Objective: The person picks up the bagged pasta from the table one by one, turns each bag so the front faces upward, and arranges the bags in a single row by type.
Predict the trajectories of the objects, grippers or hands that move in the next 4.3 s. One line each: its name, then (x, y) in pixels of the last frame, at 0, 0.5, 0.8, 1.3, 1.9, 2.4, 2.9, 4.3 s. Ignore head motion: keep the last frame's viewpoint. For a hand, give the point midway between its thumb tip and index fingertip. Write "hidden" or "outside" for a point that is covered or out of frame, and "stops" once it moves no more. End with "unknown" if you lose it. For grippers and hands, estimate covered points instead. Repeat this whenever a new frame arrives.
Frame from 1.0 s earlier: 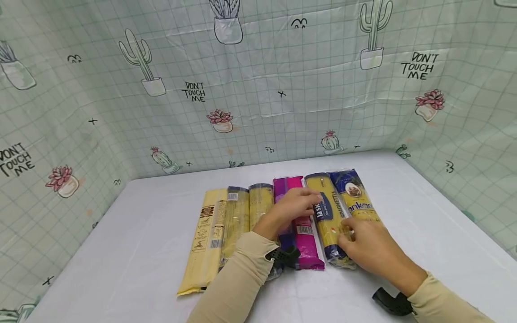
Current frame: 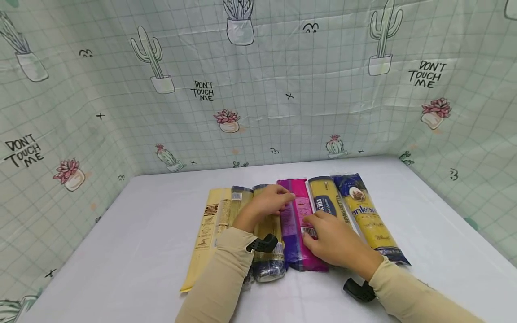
right hand: (305, 226) (300, 235) (297, 242) (298, 246) (297, 243) (299, 234) (301, 230) (298, 234)

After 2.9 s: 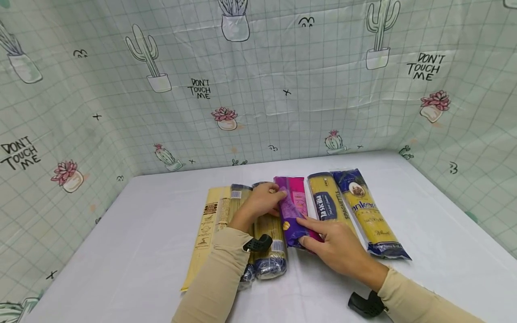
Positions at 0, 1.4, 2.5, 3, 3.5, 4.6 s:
pink and purple pasta bag: (295, 213) (294, 212) (292, 207) (291, 204) (294, 204) (296, 201)
left hand: (285, 190) (291, 190) (286, 185) (285, 181) (290, 181) (292, 177)

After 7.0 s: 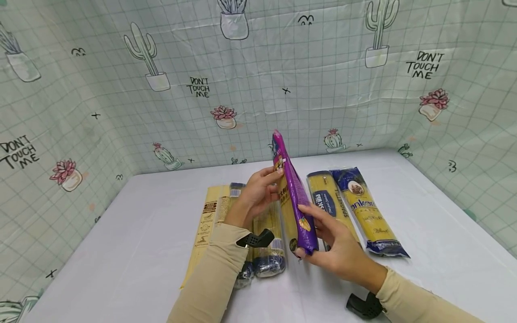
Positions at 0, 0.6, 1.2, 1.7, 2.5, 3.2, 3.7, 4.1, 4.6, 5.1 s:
pink and purple pasta bag: (294, 195) (289, 195) (286, 191) (290, 195) (295, 198) (302, 196) (303, 197) (303, 199) (302, 206) (301, 211)
left hand: (285, 169) (278, 164) (272, 162) (278, 165) (286, 167) (290, 167) (291, 170) (291, 173) (293, 183) (290, 186)
right hand: (300, 226) (300, 222) (302, 219) (308, 209) (309, 213) (315, 209) (317, 209) (318, 209) (316, 210) (315, 213)

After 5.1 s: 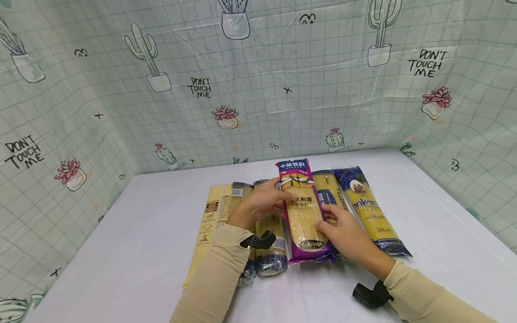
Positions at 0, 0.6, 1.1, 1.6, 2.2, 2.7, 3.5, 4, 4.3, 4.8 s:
pink and purple pasta bag: (303, 210) (302, 212) (302, 217) (303, 222) stops
left hand: (291, 185) (288, 188) (289, 190) (292, 195) (298, 201) (297, 200) (278, 191) (265, 189) stops
right hand: (316, 212) (315, 214) (312, 219) (312, 223) (314, 219) (318, 219) (297, 224) (279, 228) (275, 235) (268, 245)

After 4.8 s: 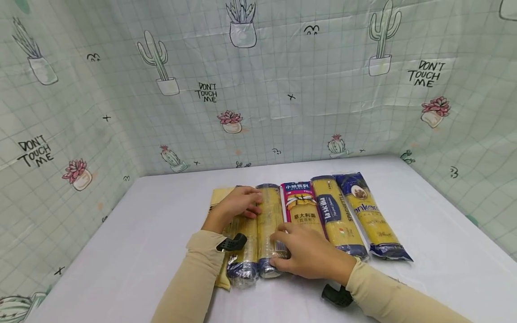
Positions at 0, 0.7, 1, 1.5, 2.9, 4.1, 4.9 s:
yellow spaghetti bag with navy label: (271, 229) (271, 229) (272, 227) (272, 224) (272, 221) (269, 214) (268, 209)
right hand: (271, 247) (265, 256) (264, 254) (266, 247) (271, 235) stops

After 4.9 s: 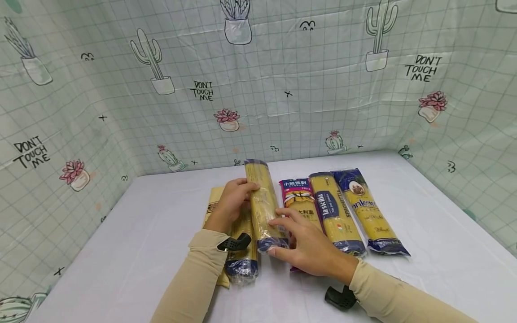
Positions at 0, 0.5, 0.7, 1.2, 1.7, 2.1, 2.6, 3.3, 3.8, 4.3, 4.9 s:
yellow spaghetti bag with navy label: (265, 206) (263, 203) (262, 201) (267, 199) (269, 197) (269, 192) (270, 191) (273, 189) (273, 190) (273, 192) (270, 194)
left hand: (260, 183) (257, 177) (256, 175) (260, 171) (261, 171) (263, 167) (265, 164) (262, 162) (260, 160) (265, 167) (263, 168)
right hand: (269, 235) (269, 230) (271, 226) (276, 218) (278, 219) (281, 217) (281, 216) (284, 214) stops

